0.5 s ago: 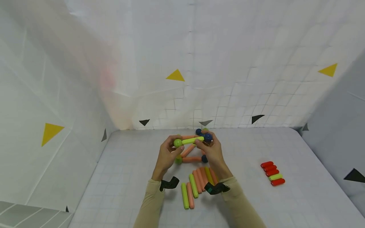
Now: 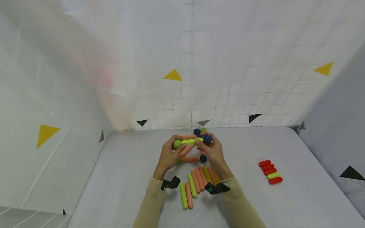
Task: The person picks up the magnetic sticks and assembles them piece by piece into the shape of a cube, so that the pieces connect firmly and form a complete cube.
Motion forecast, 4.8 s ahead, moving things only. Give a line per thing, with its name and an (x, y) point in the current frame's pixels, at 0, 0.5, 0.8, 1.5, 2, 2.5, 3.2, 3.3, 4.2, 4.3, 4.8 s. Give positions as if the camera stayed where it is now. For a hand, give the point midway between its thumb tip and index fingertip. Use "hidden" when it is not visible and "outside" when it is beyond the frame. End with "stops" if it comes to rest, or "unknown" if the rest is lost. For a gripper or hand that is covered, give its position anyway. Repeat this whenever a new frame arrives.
long lime stick: (225, 175) (225, 175) (225, 175) (224, 171) (210, 150) (205, 150) stops
right hand: (202, 137) (207, 140) (223, 159) (226, 168) (212, 149) (207, 149) (207, 151) (207, 151) (241, 151) (254, 151) (264, 159)

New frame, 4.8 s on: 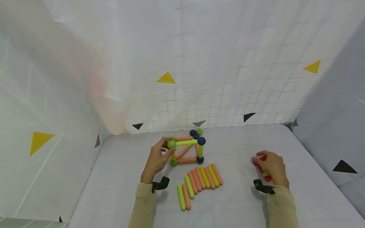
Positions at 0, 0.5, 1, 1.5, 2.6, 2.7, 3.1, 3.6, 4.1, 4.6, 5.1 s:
short red stick: (261, 158) (255, 155) (223, 145) (188, 152) (178, 149) (179, 149) (180, 150) stops
long peach stick: (217, 174) (217, 174) (217, 174) (217, 174) (217, 174) (217, 174) (217, 174) (217, 174) (216, 164) (200, 160) (191, 159)
right hand: (260, 157) (253, 153) (228, 145) (195, 153) (186, 150) (186, 150) (197, 158) (221, 170) (219, 165) (202, 161) (193, 158)

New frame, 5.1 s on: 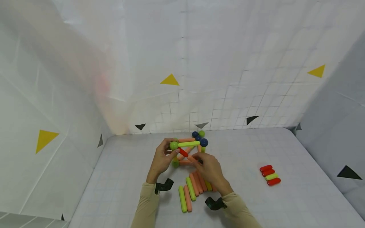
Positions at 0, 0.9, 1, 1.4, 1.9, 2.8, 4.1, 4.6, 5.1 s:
lime stick with blue ball: (190, 144) (191, 144) (190, 144) (189, 143) (189, 143) (188, 142) (181, 138) (178, 137) (176, 136)
long lime stick: (203, 150) (203, 150) (203, 150) (203, 150) (203, 150) (201, 153) (184, 157) (183, 157) (181, 158)
short red stick: (183, 153) (183, 151) (182, 152) (181, 151) (181, 151) (179, 148) (175, 136) (174, 137) (172, 135)
long peach stick: (193, 160) (192, 158) (191, 158) (190, 157) (191, 156) (191, 156) (179, 152) hidden hidden
dark blue magnetic ball: (195, 134) (195, 134) (195, 134) (195, 134) (195, 134) (195, 134) (195, 134) (195, 134) (231, 149)
left hand: (182, 145) (183, 146) (183, 146) (182, 146) (182, 145) (178, 160) (178, 139) (189, 147) (186, 149)
right hand: (195, 160) (192, 156) (192, 156) (191, 154) (199, 154) (204, 162) (189, 162) (198, 154) (237, 145)

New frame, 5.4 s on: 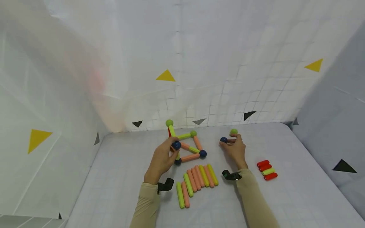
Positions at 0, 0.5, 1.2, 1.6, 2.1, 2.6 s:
dark blue magnetic ball: (224, 140) (213, 138) stops
green magnetic ball: (234, 132) (241, 128) (218, 129) (215, 132) (212, 130) (210, 130)
right hand: (231, 139) (240, 130) (223, 129) (216, 131) (212, 132) (224, 134)

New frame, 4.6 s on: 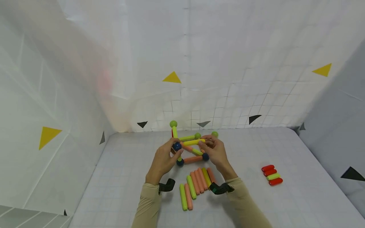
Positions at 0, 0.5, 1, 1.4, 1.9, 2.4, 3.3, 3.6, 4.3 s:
dark blue magnetic ball: hidden hidden (216, 144) (217, 142) (214, 143) (206, 140) stops
long peach stick: (212, 175) (212, 175) (212, 175) (212, 175) (212, 175) (212, 175) (212, 175) (213, 180) (213, 165)
right hand: (204, 141) (201, 142) (223, 137) (218, 141) (218, 140) (210, 137) (214, 142) (212, 172) (212, 160)

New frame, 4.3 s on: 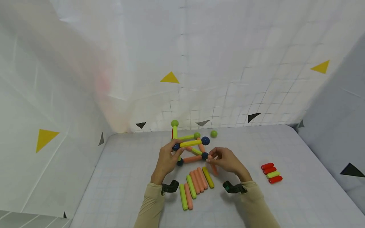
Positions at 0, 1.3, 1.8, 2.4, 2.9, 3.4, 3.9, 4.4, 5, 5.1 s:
long peach stick: (213, 165) (205, 150) (205, 150) (208, 152) stops
right hand: (212, 160) (207, 149) (207, 154) (209, 157) (213, 160) (214, 177) (215, 176) (262, 157) (264, 163) (262, 162)

